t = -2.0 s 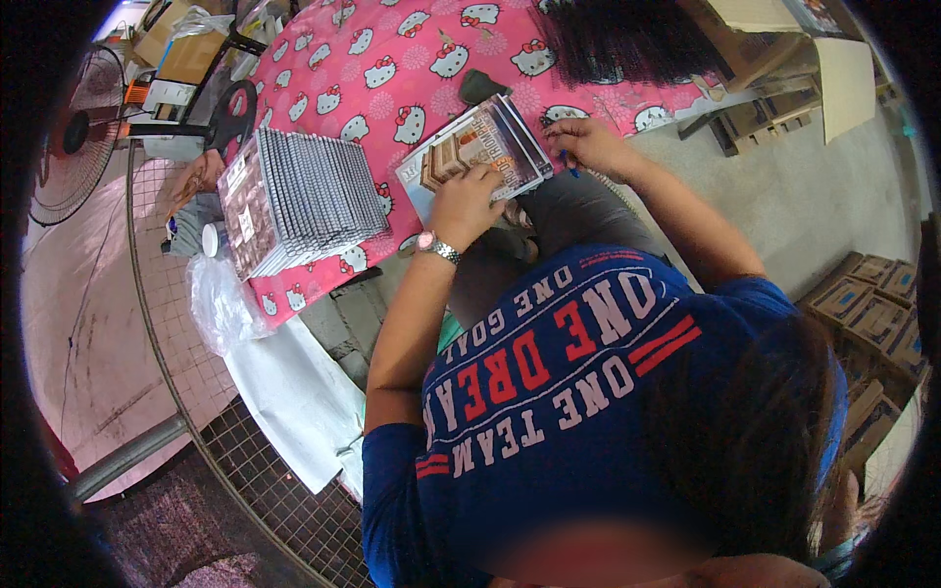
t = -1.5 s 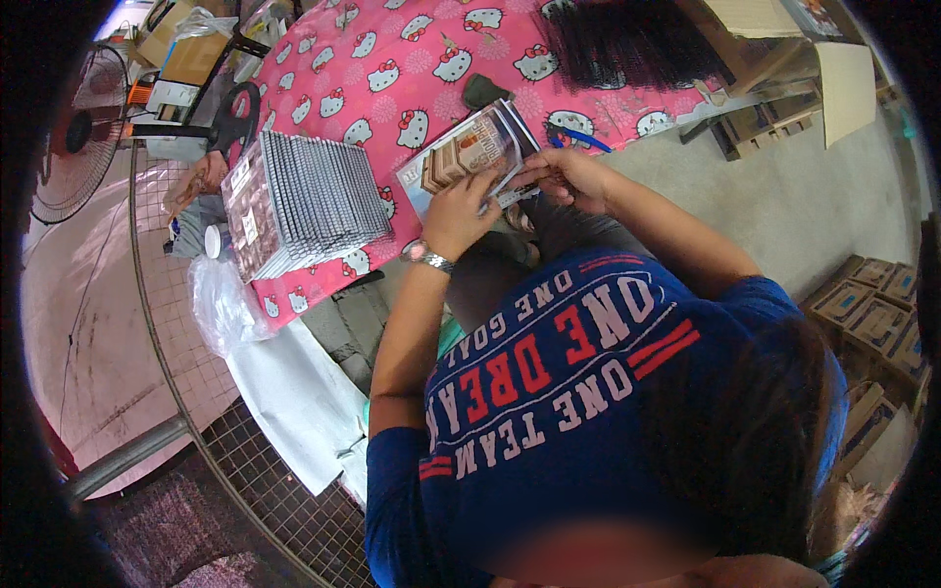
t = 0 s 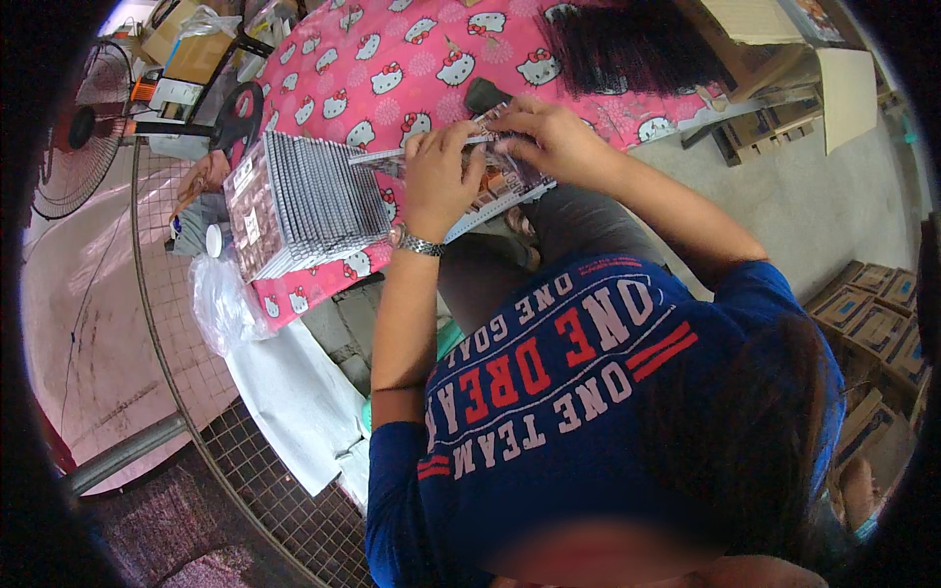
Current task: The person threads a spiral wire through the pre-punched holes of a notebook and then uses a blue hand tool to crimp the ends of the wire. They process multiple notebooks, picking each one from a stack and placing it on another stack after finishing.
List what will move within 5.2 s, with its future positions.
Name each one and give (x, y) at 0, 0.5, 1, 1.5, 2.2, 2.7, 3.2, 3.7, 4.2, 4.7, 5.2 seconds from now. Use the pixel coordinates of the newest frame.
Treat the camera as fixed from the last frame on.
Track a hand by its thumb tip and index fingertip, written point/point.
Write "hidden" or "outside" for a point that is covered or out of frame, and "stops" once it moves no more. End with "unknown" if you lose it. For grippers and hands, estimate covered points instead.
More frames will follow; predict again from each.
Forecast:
notebook with a building photo cover: (429, 153) (427, 157) (434, 178) (448, 164) (450, 164) (455, 166) (461, 170) (457, 173) (463, 167) (468, 163) (442, 125)
black spiral wire: (541, 159) (549, 171) (557, 182) (568, 182) (555, 176) (531, 166) (524, 163) (501, 164) (484, 156) (470, 156) (424, 113)
dark green rubber pad: (485, 96) (485, 96) (493, 84) (498, 136) (504, 139) (469, 141) (477, 131) (435, 138) (422, 143) (424, 139) (506, 89)
left hand: (481, 151)/(473, 131) (488, 158)/(483, 141) (486, 176)/(457, 162) (503, 181)/(473, 162) (503, 183)/(466, 156) (464, 176)/(434, 153) (469, 178)/(439, 162) (453, 179)/(422, 165) (423, 174)/(407, 165) (420, 169)/(408, 160) (403, 168)/(400, 163)
right hand: (514, 144)/(494, 127) (482, 89)/(491, 73) (492, 87)/(491, 73) (518, 151)/(479, 147) (524, 153)/(481, 151) (485, 152)/(457, 145) (483, 155)/(447, 151) (454, 152)/(423, 150) (431, 151)/(405, 153) (439, 141)/(418, 137) (561, 154)/(565, 124)

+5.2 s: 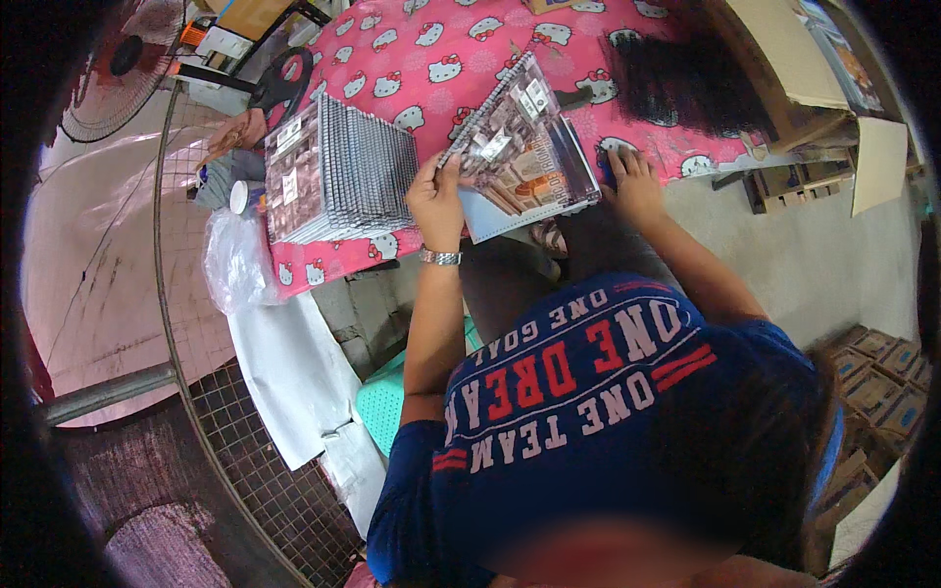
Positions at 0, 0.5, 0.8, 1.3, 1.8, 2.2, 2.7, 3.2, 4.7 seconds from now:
notebook with a building photo cover: (500, 123) (511, 121) (513, 124) (248, 157) (298, 173) (287, 174) (299, 167) stops
notebook with a building photo cover: (515, 182) (515, 182) (515, 182) (515, 182) (515, 182) (515, 182) (515, 179) (488, 155) (504, 154)
black spiral wire: (484, 109) (493, 111) (496, 111) (252, 130) (324, 162) (309, 167) (323, 157) stops
blue-handled pliers: (607, 168) (495, 182) (512, 204) (615, 155) (621, 160) stops
left hand: (455, 159)/(451, 153) (460, 168)/(454, 160) (459, 167)/(452, 156) (196, 82)/(200, 78) (287, 165)/(275, 146) (269, 175)/(263, 159) (547, 220)/(547, 191) (504, 147)/(502, 135) (528, 154)/(515, 140)
right hand: (604, 174)/(612, 146) (510, 199)/(492, 156) (502, 199)/(487, 185) (614, 155)/(617, 135) (625, 81)/(637, 72) (633, 75)/(634, 71) (626, 74)/(640, 75) (617, 64)/(632, 59) (564, 141)/(550, 132)

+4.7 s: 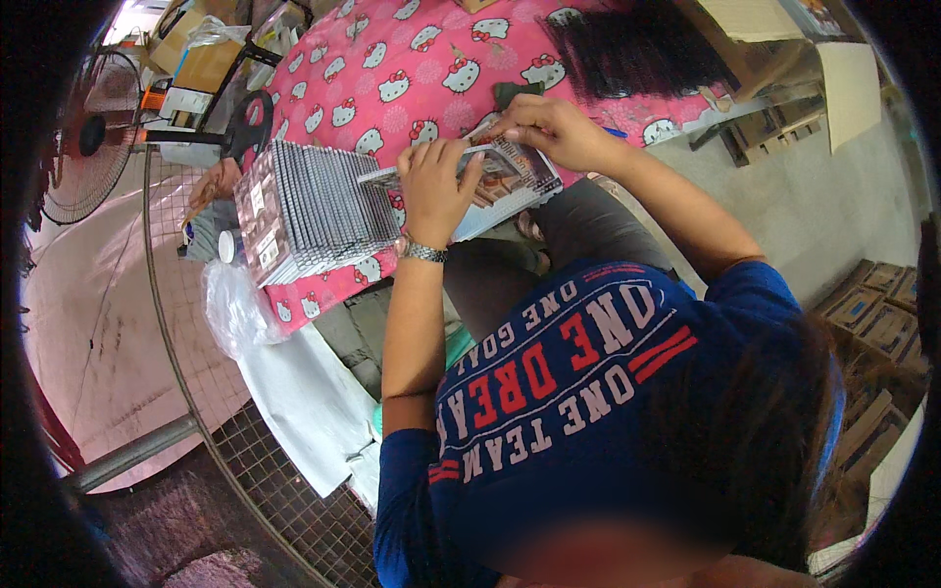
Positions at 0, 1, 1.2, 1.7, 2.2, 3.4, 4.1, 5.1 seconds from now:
notebook with a building photo cover: (437, 168) (441, 164) (445, 164) (444, 175) (453, 176) (456, 175) (457, 176) (467, 180)
black spiral wire: (537, 151) (538, 150) (542, 150) (556, 162) (565, 167) (545, 165) (515, 165) (484, 167)
dark green rubber pad: (513, 94) (513, 94) (513, 94) (507, 92) (505, 151) (480, 150) (471, 143) (426, 153)
left hand: (478, 156)/(464, 145) (495, 157)/(485, 139) (503, 161)/(497, 139) (498, 172)/(474, 158) (513, 186)/(475, 169) (490, 181)/(454, 162) (473, 180)/(439, 167) (435, 182)/(417, 175)
right hand: (510, 137)/(495, 130) (519, 143)/(501, 127) (522, 139)/(507, 118) (498, 101)/(524, 81) (526, 164)/(494, 159) (496, 146)/(466, 140) (477, 159)/(449, 161) (439, 147)/(414, 157)

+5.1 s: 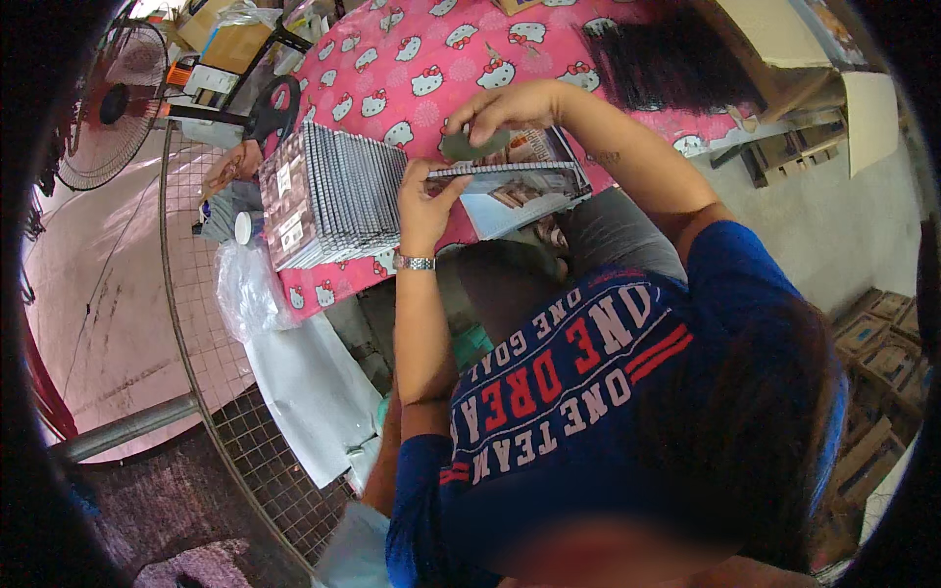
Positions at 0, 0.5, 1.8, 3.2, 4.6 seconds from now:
notebook with a building photo cover: (501, 176) (512, 168) (512, 137) (518, 130) (291, 189)
notebook with a building photo cover: (513, 193) (513, 193) (513, 193) (513, 193) (522, 167)
black spiral wire: (525, 165) (526, 158) (496, 131) (501, 118) (312, 177)
dark green rubber pad: (469, 144) (484, 140) hidden hidden (546, 93)
blue-handled pliers: (582, 173) (582, 173) (582, 173) (510, 208) (644, 149)
left hand: (471, 175)/(453, 166) (475, 172)/(458, 165) (462, 178)/(455, 171) (465, 176)/(457, 163) (552, 210)/(553, 188)
right hand: (483, 139)/(455, 147) (484, 148)/(461, 150) (485, 163)/(471, 149) (503, 213)/(491, 186) (653, 44)/(663, 37)

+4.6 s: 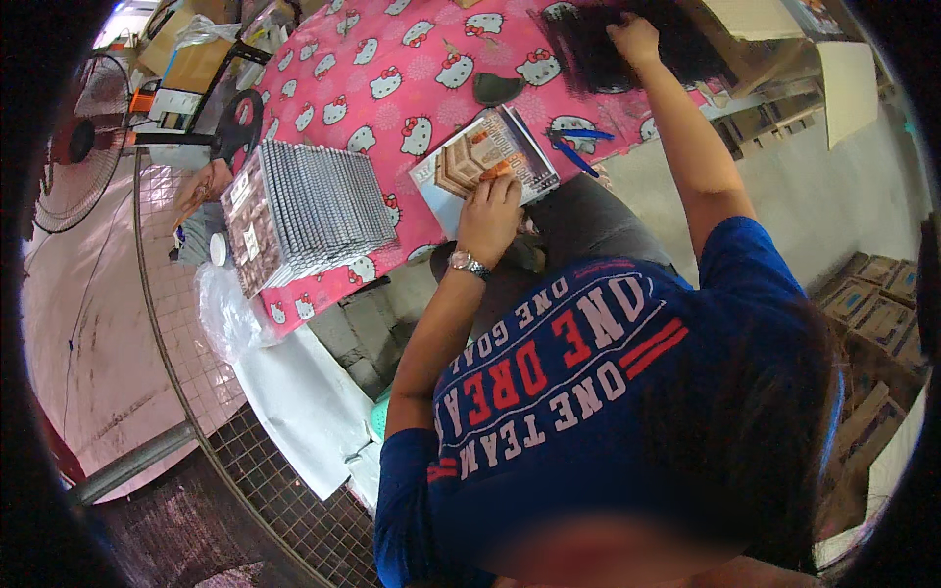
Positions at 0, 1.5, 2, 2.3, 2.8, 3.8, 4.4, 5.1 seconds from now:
notebook with a building photo cover: (475, 171) (424, 180) (423, 181) (423, 183) (425, 184) (423, 186) (453, 179) (456, 174)
black spiral wire: hidden (523, 165) (524, 168) (522, 170) (520, 153) (523, 154) (571, 178) (556, 183)
dark green rubber pad: (496, 88) (496, 88) (496, 88) (496, 88) (496, 88) (481, 91) (510, 158) (495, 146)
left hand: (514, 208)/(513, 185) (471, 167)/(460, 159) (473, 169)/(462, 159) (474, 172)/(465, 164) (477, 166)/(467, 154) (480, 177)/(462, 164) (512, 190)/(479, 172) (504, 192)/(473, 162)
right hand: (602, 25)/(612, 16) (520, 148)/(480, 142) (514, 156)/(480, 145) (520, 160)/(485, 147) (513, 157)/(486, 145) (470, 101)/(490, 79) (518, 176)/(506, 170) (493, 166)/(488, 165)

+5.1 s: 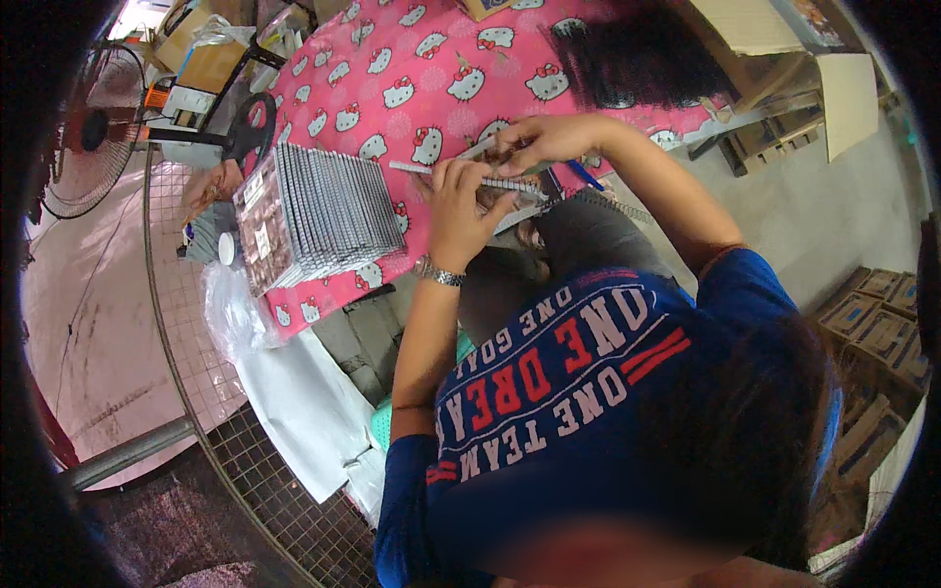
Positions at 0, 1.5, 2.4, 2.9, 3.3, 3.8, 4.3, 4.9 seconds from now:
notebook with a building photo cover: (469, 181) (471, 191) (478, 183) (480, 185) (479, 183) (454, 147) (460, 141) (327, 153)
black spiral wire: (565, 194) (540, 181) (499, 180) (482, 181) (478, 174) (430, 141) (438, 141) (324, 132)
dark green rubber pad: (507, 156) (495, 157) (451, 163) (431, 163) (451, 149) (513, 107) stops
blue-handled pliers: (584, 173) (584, 173) (584, 173) (584, 173) (584, 173) (568, 157) (430, 220) (553, 141)
left hand: (513, 201)/(485, 171) (488, 195)/(457, 179) (448, 186)/(425, 174) (441, 189)/(426, 179) (435, 188)/(425, 177) (417, 192)/(411, 187) (418, 198)/(413, 190) (257, 176)/(245, 162)
right hand: (504, 175)/(499, 174) (498, 176)/(471, 168) (463, 162)/(439, 158) (447, 159)/(428, 166) (458, 160)/(446, 151) (577, 168)/(574, 140) (462, 219)/(440, 187) (550, 162)/(543, 135)

